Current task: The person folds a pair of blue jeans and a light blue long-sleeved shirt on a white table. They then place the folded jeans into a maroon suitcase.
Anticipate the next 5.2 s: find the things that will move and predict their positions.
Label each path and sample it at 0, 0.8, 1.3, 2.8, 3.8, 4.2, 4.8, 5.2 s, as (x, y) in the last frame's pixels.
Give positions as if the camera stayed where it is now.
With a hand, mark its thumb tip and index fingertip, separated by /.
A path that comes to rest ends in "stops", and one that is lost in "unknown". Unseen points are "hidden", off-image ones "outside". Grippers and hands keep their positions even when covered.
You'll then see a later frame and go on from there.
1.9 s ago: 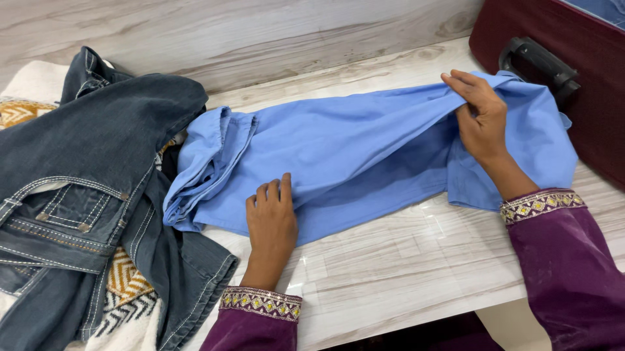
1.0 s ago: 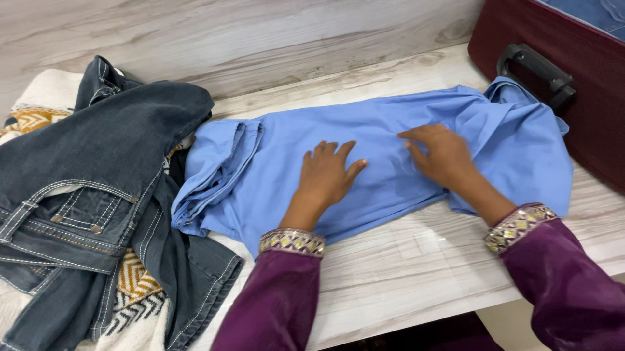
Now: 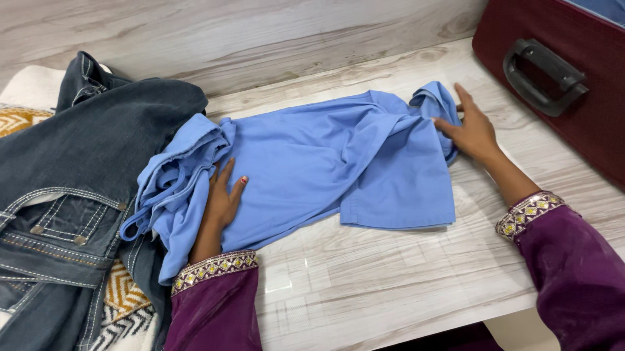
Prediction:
light blue drawstring pants: (308, 166) (302, 157) (307, 156) (316, 154) (312, 153) (317, 148) (314, 153) (308, 157)
left hand: (246, 179)/(232, 159) (231, 179)/(218, 161) (234, 178)/(221, 161) (271, 181)/(259, 162) (236, 179)/(217, 161) (236, 178)/(218, 160) (262, 180)/(249, 159) (248, 196)/(239, 167)
right hand: (435, 123)/(452, 95) (444, 139)/(442, 125) (455, 118)/(461, 103) (397, 155)/(398, 145) (508, 124)/(497, 111) (462, 134)/(449, 116) (496, 125)/(504, 115) (439, 152)/(448, 124)

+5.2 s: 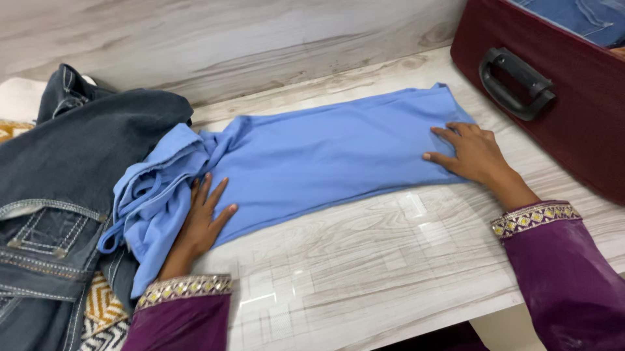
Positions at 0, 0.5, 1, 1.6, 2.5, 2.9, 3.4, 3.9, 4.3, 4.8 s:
light blue drawstring pants: (298, 166) (298, 170) (300, 169) (305, 164) (311, 165) (324, 166) (302, 183) (305, 186) (303, 182) (355, 174)
left hand: (239, 207)/(230, 178) (264, 183)/(242, 169) (282, 186)/(265, 167) (293, 185)/(275, 163) (277, 188)/(258, 169) (331, 203)/(315, 175) (272, 173)/(301, 166) (285, 193)/(264, 167) (290, 194)/(287, 164) (341, 206)/(337, 179)
right hand: (425, 158)/(433, 131) (444, 139)/(464, 119) (433, 121)/(458, 102) (439, 79)/(456, 45) (452, 135)/(492, 128) (497, 93)/(500, 81) (407, 106)/(375, 95) (380, 153)/(391, 128) (399, 160)/(405, 149) (403, 143)/(414, 113)

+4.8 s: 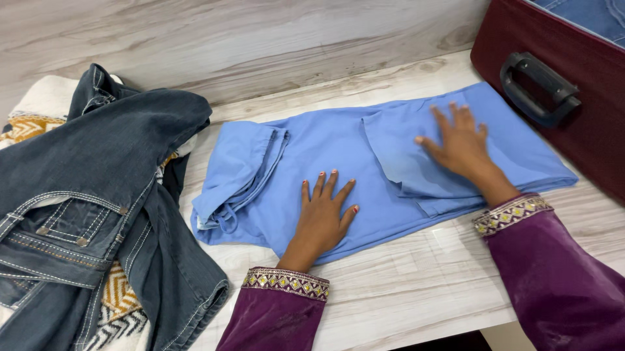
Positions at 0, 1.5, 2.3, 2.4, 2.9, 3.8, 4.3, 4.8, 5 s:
light blue drawstring pants: (371, 175) (375, 182) (351, 192) (349, 192) (353, 187) (370, 176) (354, 176) stops
left hand: (355, 206)/(352, 180) (381, 220)/(361, 188) (271, 170)/(303, 168) (280, 171)/(301, 171) (315, 191)/(304, 168) (300, 187)/(292, 164) (255, 188)/(247, 181) (359, 184)/(345, 182) (372, 190)/(354, 196)
right hand: (421, 146)/(435, 116) (418, 170)/(421, 168) (347, 154)/(331, 130) (354, 165)/(344, 140) (475, 137)/(504, 129) (398, 157)/(404, 129) stops

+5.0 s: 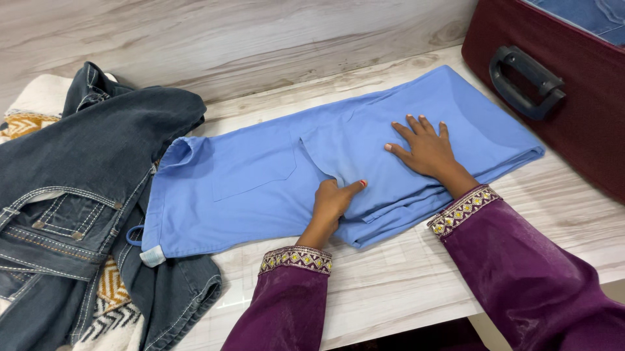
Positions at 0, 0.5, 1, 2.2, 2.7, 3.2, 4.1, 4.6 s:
light blue drawstring pants: (342, 168) (342, 169) (327, 172) (370, 170) (341, 173) (336, 174) (337, 174) (328, 177)
left hand: (361, 183)/(344, 189) (347, 136)/(336, 115) (226, 185)/(219, 168) (293, 183)/(278, 140) (226, 207)/(211, 167) (218, 202)/(198, 164) (273, 224)/(278, 185) (190, 234)/(179, 206)
right hand: (388, 149)/(395, 123) (406, 115)/(406, 117) (392, 145)/(405, 126) (411, 134)/(419, 110) (396, 147)/(399, 125) (450, 133)/(454, 119) (373, 219)/(356, 172) (399, 210)/(379, 187)

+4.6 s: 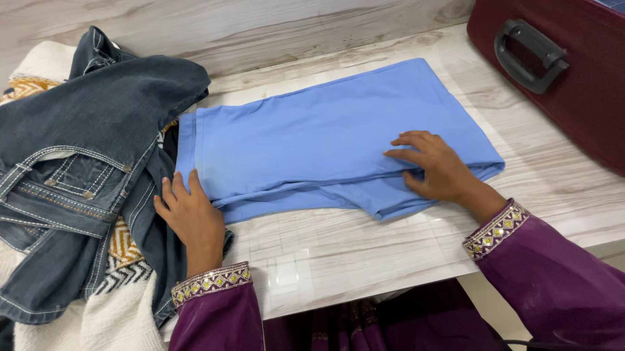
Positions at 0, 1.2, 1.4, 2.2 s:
light blue drawstring pants: (337, 146) (346, 161) (342, 164) (335, 140)
left hand: (203, 198)/(193, 170) (228, 217)/(232, 218) (306, 181)/(302, 167) (416, 150)/(396, 122)
right hand: (405, 179)/(386, 156) (393, 185)/(392, 179) (456, 138)/(486, 126) (460, 122)/(463, 111)

